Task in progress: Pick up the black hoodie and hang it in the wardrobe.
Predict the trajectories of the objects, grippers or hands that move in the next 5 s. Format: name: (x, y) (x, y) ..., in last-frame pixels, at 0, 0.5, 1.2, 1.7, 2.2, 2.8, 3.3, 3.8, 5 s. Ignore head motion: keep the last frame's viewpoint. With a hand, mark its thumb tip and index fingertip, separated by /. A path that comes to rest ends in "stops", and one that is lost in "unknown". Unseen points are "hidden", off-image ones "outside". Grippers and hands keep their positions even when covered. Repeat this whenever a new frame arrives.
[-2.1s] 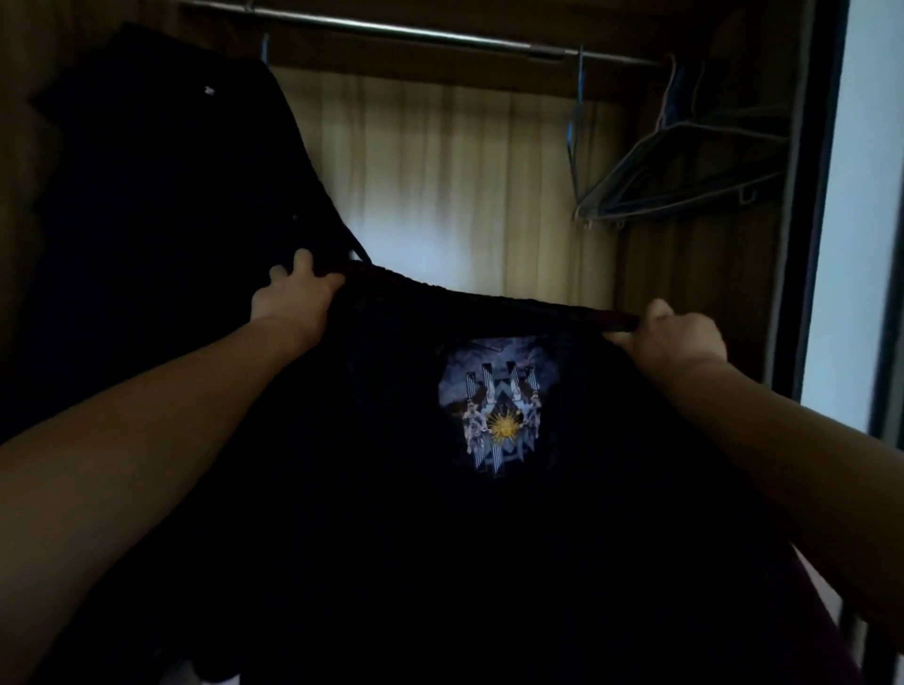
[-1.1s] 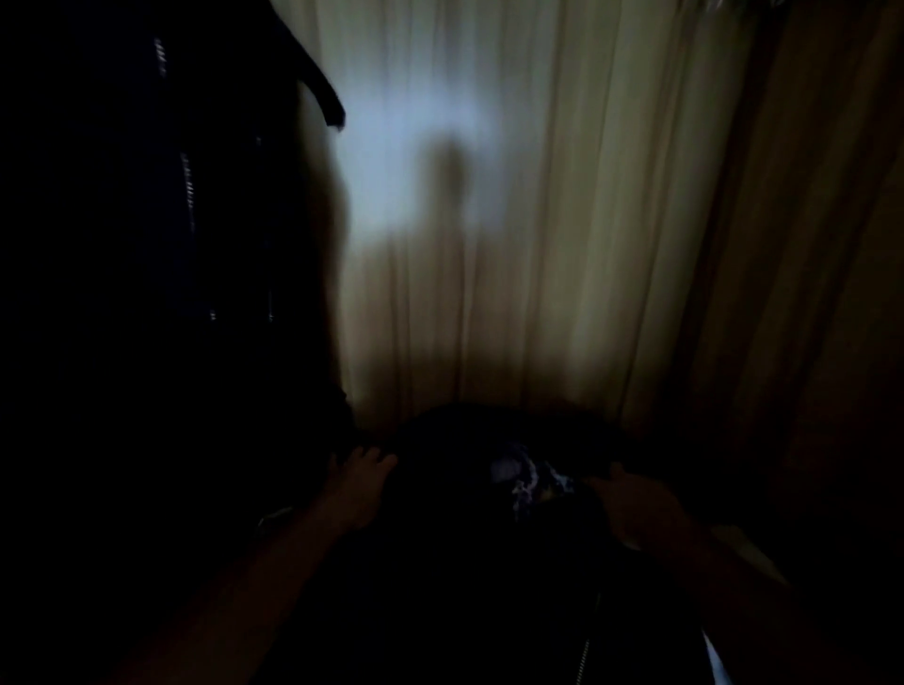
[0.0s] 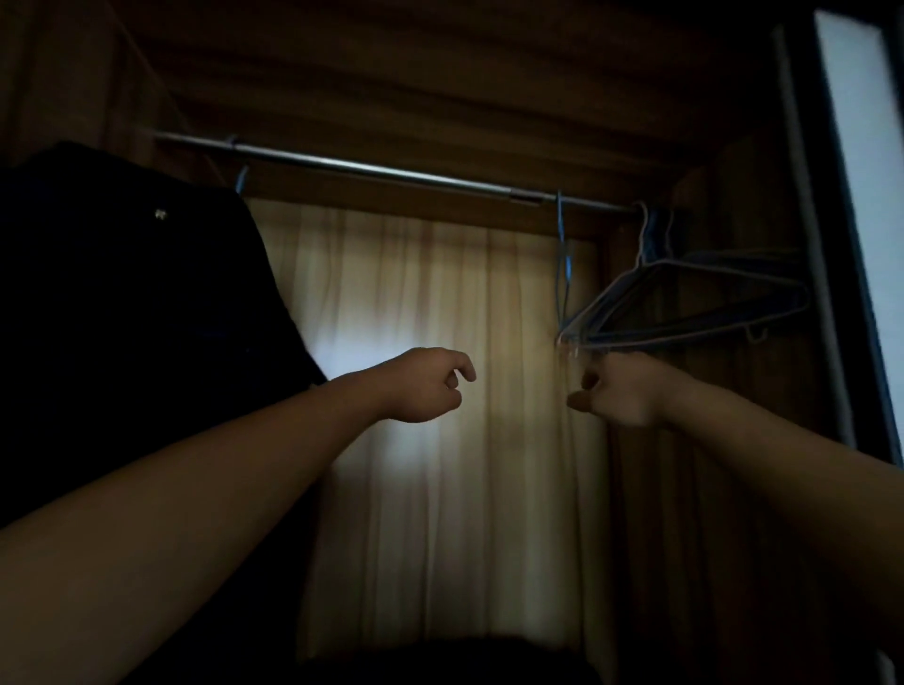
dark maroon zip jacket: (459, 667) (459, 667) (459, 667) (459, 667) (459, 667) outside outside outside outside
blue wire hanger: (564, 280) (560, 275) (573, 252) (459, 495) (392, 661) outside (457, 659) outside (485, 629)
left hand: (450, 389)/(473, 378) (473, 376)/(497, 344) (418, 383)/(438, 360) (458, 477)/(437, 455) (404, 610)/(394, 636) (445, 676)/outside (473, 609)/(471, 620) (480, 665)/(480, 672) (390, 577)/(390, 603)
right hand: (564, 397)/(591, 403) (548, 293)/(550, 246) (615, 252)/(605, 220) (628, 479)/(601, 458) outside/(546, 659) outside (513, 608)/(517, 579) outside/(498, 645) (488, 602)/(498, 587)

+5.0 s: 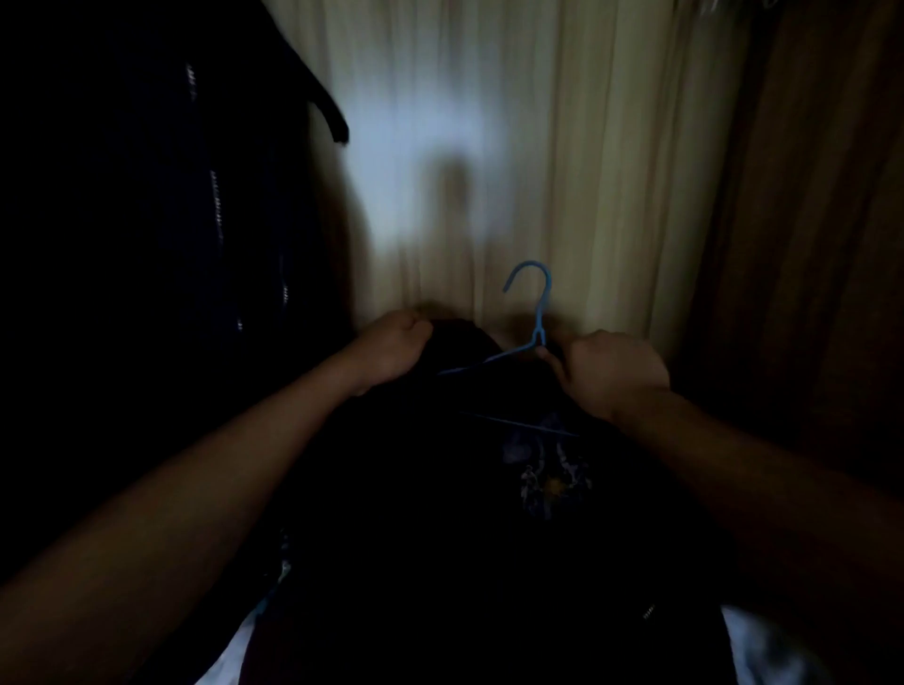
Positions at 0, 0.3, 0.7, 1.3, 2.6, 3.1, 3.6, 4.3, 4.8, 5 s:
dark maroon zip jacket: (494, 551) (507, 519) (502, 446) (474, 298) (671, 31) (643, 65) (599, 112) (632, 108) (635, 119) (625, 122)
blue wire hanger: (531, 374) (513, 312) (540, 226) (504, 89) outside outside outside stops
left hand: (422, 323)/(424, 347) (487, 318)/(494, 316) (475, 264)/(445, 177) (431, 123)/(405, 111) outside outside outside (571, 42)/outside (606, 52)/outside (556, 87)/outside
right hand: (534, 349)/(548, 336) (513, 308)/(520, 288) (548, 200)/(569, 195) (566, 87)/(550, 72) outside outside outside outside outside outside

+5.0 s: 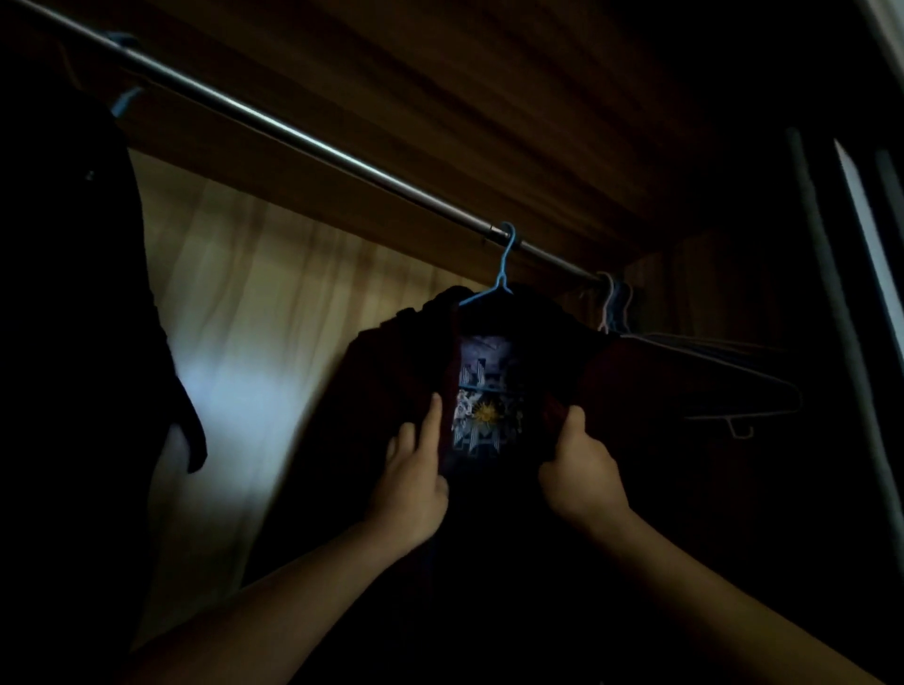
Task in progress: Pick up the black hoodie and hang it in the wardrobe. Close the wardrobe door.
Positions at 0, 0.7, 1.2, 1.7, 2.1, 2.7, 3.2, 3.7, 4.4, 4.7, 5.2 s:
dark maroon zip jacket: (494, 523) (494, 553) (523, 550) (534, 581) (522, 600) (522, 593) (522, 593) (522, 593) (522, 593) (522, 593) hidden
white and taupe sliding wardrobe door: (873, 254) (873, 254) (873, 254) (873, 254) (873, 254) (873, 254) (873, 254) (873, 254) outside outside outside
left hand: (436, 476)/(432, 388) (419, 460)/(409, 378) (451, 475)/(462, 391) (465, 571)/(419, 501) (466, 677)/(463, 644) outside outside outside unknown
right hand: (551, 457)/(562, 416) (543, 435)/(577, 416) (507, 394)/(531, 372) (541, 565)/(566, 519) (487, 682)/(496, 638) outside unknown

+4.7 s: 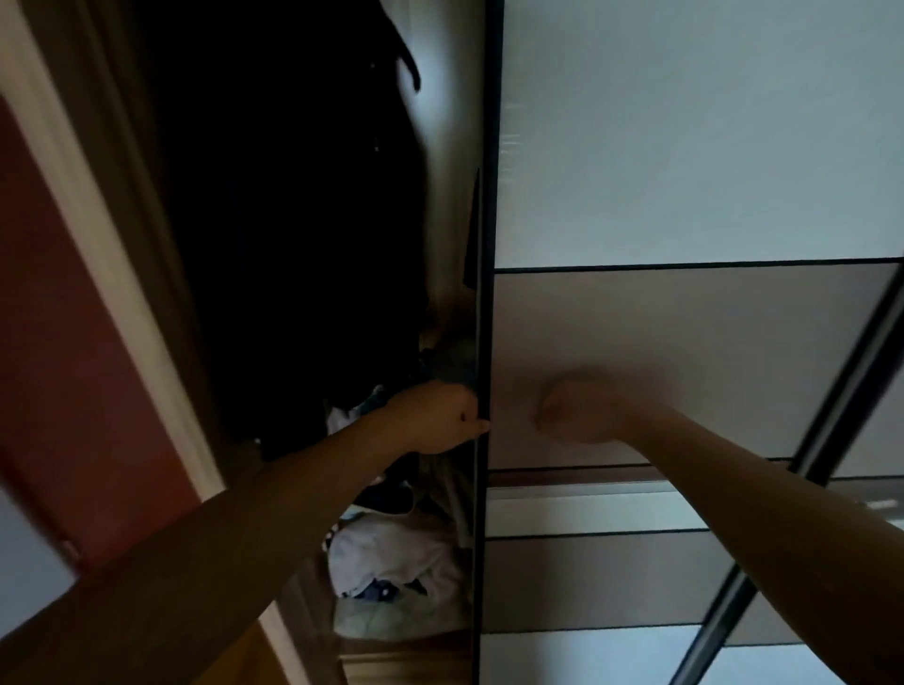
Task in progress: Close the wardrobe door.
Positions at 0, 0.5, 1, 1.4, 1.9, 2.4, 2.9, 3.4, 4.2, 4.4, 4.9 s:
white and taupe sliding wardrobe door: (692, 268) (589, 280) (524, 281) (503, 281) (519, 281) (502, 284) (497, 282) (556, 324) stops
left hand: (485, 424)/(456, 435) (410, 432)/(417, 430) (338, 426)/(329, 437) (282, 437)/(269, 422) (286, 431)/(287, 414) (290, 430)/(282, 403) (295, 445)/(298, 399) (379, 496)/(384, 461) outside outside outside
right hand: (541, 418)/(556, 436) (508, 415)/(514, 425) (445, 416)/(459, 430) (425, 419)/(446, 431) (420, 407)/(436, 416) (412, 406)/(429, 415) (383, 412)/(395, 409) (456, 469)/(469, 466) outside outside outside

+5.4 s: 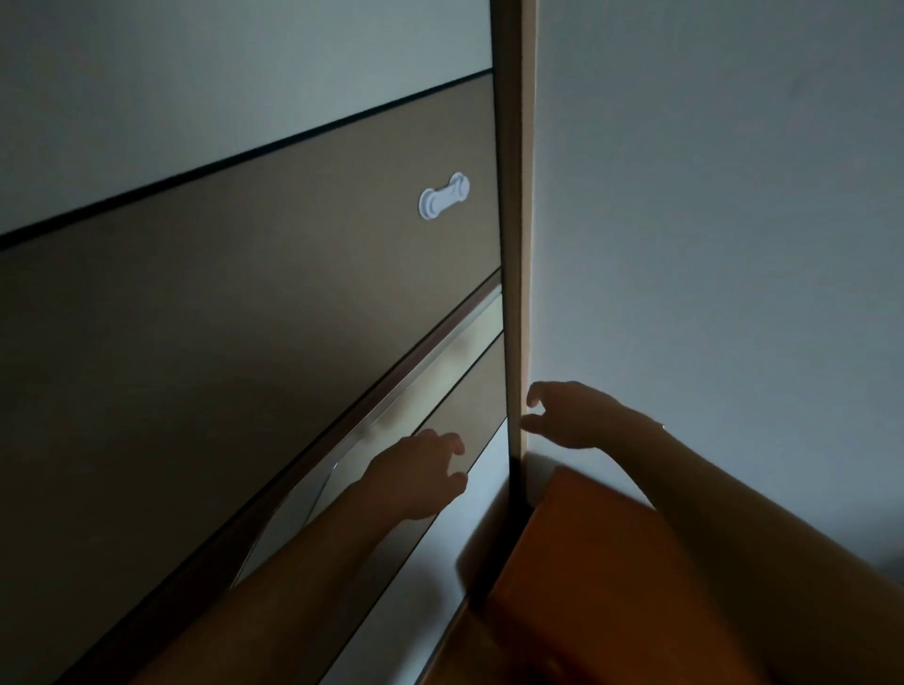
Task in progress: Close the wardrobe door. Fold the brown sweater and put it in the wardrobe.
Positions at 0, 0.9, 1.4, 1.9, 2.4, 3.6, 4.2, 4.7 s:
sliding wardrobe door with white child lock: (268, 282) (276, 282) (154, 347) outside outside hidden hidden hidden
left hand: (465, 472)/(461, 447) (449, 391)/(438, 380) (376, 467)/(363, 443) (207, 636)/(190, 588) outside outside outside unknown
right hand: (518, 418)/(531, 402) (488, 276)/(495, 249) (437, 327)/(441, 302) (329, 422)/(321, 400) (126, 598)/(103, 570) outside outside unknown

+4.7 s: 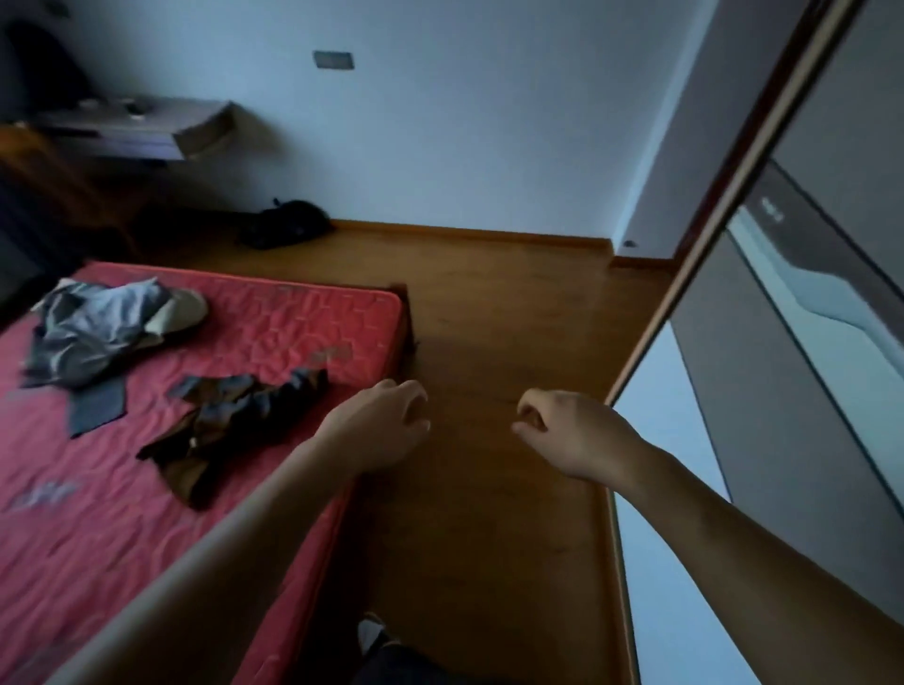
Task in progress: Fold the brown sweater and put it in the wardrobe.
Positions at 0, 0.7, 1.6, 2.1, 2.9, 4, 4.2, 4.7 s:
brown sweater with grey trim: (229, 421) (229, 421) (229, 421) (229, 421) (219, 421) (151, 380) (132, 386) outside
left hand: (432, 420)/(429, 393) (155, 432)/(149, 415) (180, 342)/(172, 345) (239, 390)/(235, 392) (242, 414)/(245, 413) (48, 375)/(35, 366) (45, 398)/(9, 396) outside
right hand: (509, 420)/(516, 409) (212, 390)/(221, 382) (226, 324)/(230, 325) (271, 369)/(269, 368) (275, 420)/(272, 412) (126, 333)/(120, 324) (111, 319)/(106, 314) outside

